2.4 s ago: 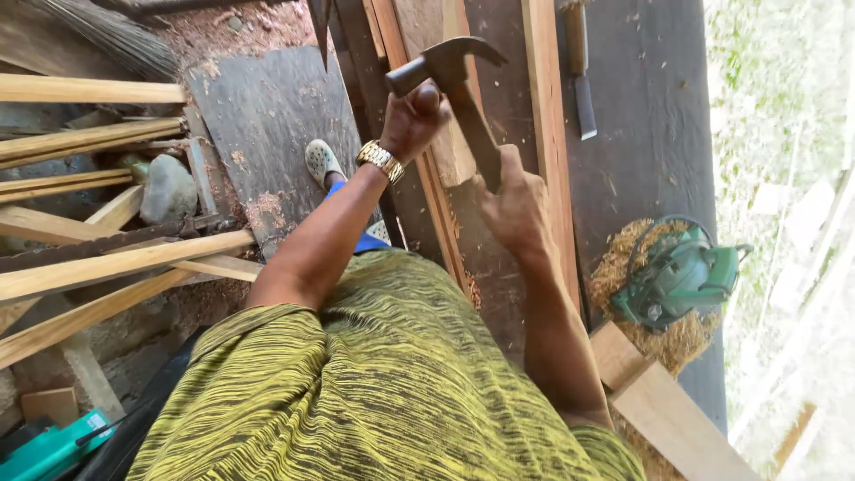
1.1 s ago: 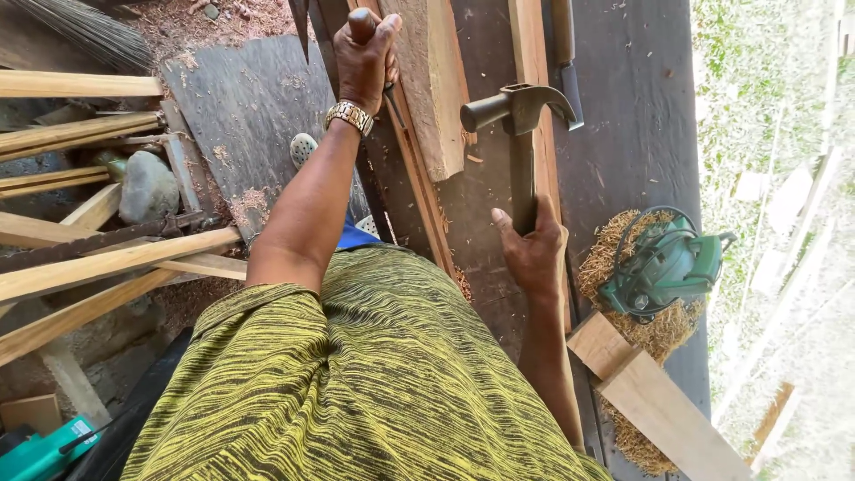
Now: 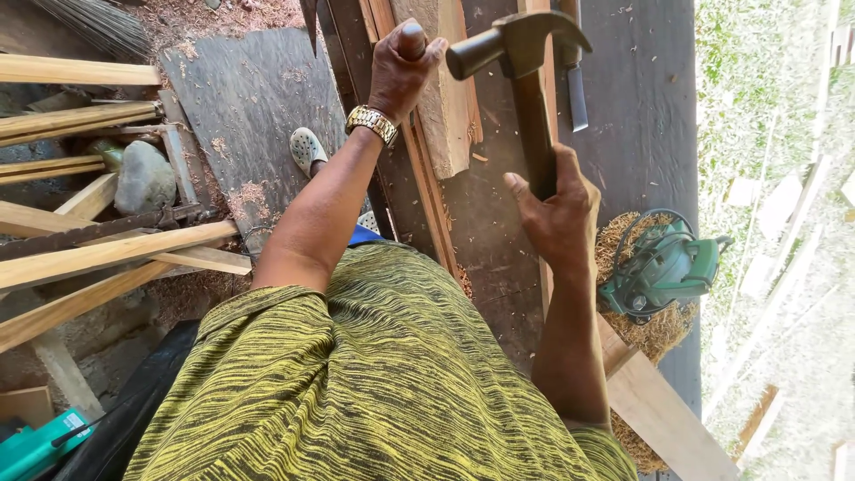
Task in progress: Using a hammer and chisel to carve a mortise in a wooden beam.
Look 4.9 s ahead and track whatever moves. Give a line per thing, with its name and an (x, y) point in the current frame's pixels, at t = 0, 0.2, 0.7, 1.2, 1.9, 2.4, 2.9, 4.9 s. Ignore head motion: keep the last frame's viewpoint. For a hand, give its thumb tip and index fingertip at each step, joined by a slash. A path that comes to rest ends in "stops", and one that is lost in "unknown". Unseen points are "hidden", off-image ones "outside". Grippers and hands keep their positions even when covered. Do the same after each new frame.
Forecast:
claw hammer with dark handle: (530, 94) (561, 67) (574, 51) (723, 33) (649, 27) (453, 107) (524, 229) (509, 226)
chisel with rounded brown handle: (407, 53) (411, 56) (417, 66) (413, 70) (412, 81) (411, 99) (418, 98) (400, 135)
left hand: (443, 43)/(425, 55) (444, 46)/(426, 60) (449, 55)/(431, 66) (443, 58)/(427, 68) (441, 73)/(424, 82) (431, 89)/(431, 81) (428, 86)/(418, 85) (390, 142)/(431, 91)
right hand: (509, 174)/(541, 152) (522, 144)/(569, 105) (520, 106)/(562, 63) (622, 70)/(698, 10) (595, 57)/(618, 67) (463, 175)/(478, 112) (507, 268)/(521, 267) (506, 254)/(503, 268)

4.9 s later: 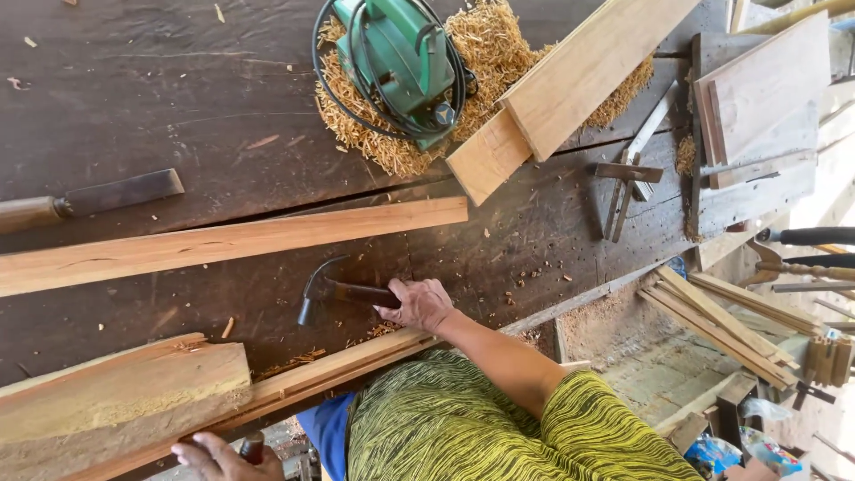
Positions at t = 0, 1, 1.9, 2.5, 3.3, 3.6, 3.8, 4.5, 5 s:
claw hammer with dark handle: (347, 291) (329, 291) (335, 258) (333, 266) (273, 316) outside hidden outside outside
chisel with rounded brown handle: (252, 450) outside outside outside outside outside outside outside (52, 462)
left hand: (261, 446)/(199, 431) (252, 473)/(232, 452) outside outside outside outside outside outside (43, 445)/(53, 447)
right hand: (379, 308)/(398, 293) (362, 309)/(381, 288) (354, 286)/(380, 274) (364, 294)/(373, 272) (322, 343)/(318, 312) outside outside outside outside

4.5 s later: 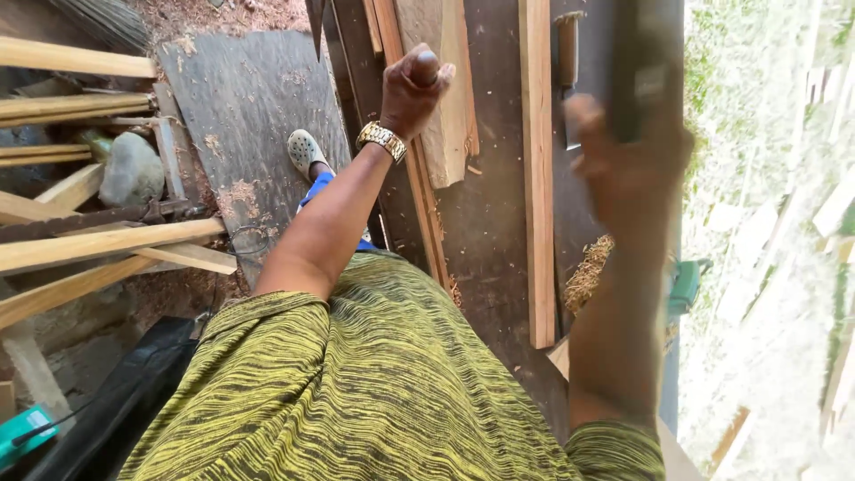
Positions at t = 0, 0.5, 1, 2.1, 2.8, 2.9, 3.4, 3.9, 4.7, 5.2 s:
claw hammer with dark handle: (645, 60) (454, 93) (759, 58) (532, 187) (533, 189) (530, 190) (534, 188) (568, 147) (492, 67) (722, 159)
chisel with rounded brown handle: (421, 73) (419, 81) (424, 80) (378, 40) (378, 53) (379, 53) (393, 43) (431, 54) (435, 60) (436, 69)
left hand: (451, 68)/(434, 78) (443, 86)/(437, 89) (455, 75)/(436, 83) (403, 25)/(403, 38) (402, 17)/(395, 30) (402, 17)/(394, 31) (425, 23)/(416, 36) (467, 50)/(446, 57) (464, 55)/(449, 63) (463, 59)/(444, 67)
right hand: (589, 102)/(628, 85) (484, 160)/(487, 106) (659, 91)/(767, 31) (502, 234)/(518, 226) (503, 231)/(519, 231) (502, 231)/(518, 231) (505, 231)/(524, 226) (534, 199)/(561, 188) (501, 134)/(522, 131) (754, 61)/(786, 76)

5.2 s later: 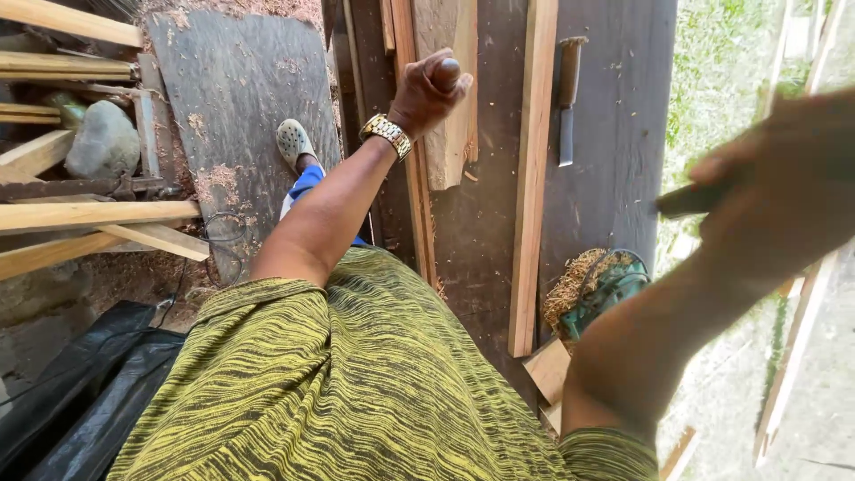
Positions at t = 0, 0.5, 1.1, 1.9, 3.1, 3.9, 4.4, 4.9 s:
claw hammer with dark handle: (715, 194) (494, 94) (615, 133) (464, 111) (554, 221) (541, 226) (540, 225) (543, 219)
chisel with rounded brown handle: (442, 79) (439, 77) (440, 82) (415, 90) (425, 55) (415, 59) (418, 64) (427, 60)
left hand: (469, 73)/(450, 78) (460, 71)/(452, 71) (459, 77)/(450, 83) (440, 94)/(431, 97) (451, 32)/(438, 43) (439, 30)/(427, 42) (442, 34)/(428, 47) (457, 44)/(444, 55)
right hand: (752, 108)/(777, 124) (495, 162)/(511, 149) (561, 146)/(560, 152) (481, 176)/(493, 167) (520, 249)/(529, 254) (511, 255)/(521, 263) (510, 257)/(520, 263) (515, 250)/(525, 257)

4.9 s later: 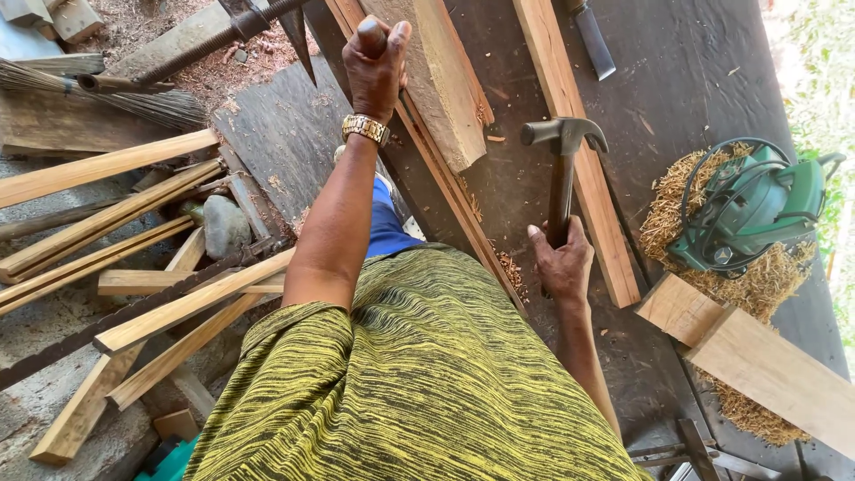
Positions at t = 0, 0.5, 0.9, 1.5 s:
claw hammer with dark handle: (561, 184) (577, 59) (566, 17) outside
chisel with rounded brown handle: (378, 56) (380, 47) (385, 50) (396, 63)
left hand: (402, 26)/(395, 43) (410, 25)/(401, 39) (416, 29)/(407, 46) (424, 45)/(411, 64)
right hand: (532, 227)/(549, 230) (538, 131)/(579, 130) (505, 42)/(520, 53) (542, 4)/outside

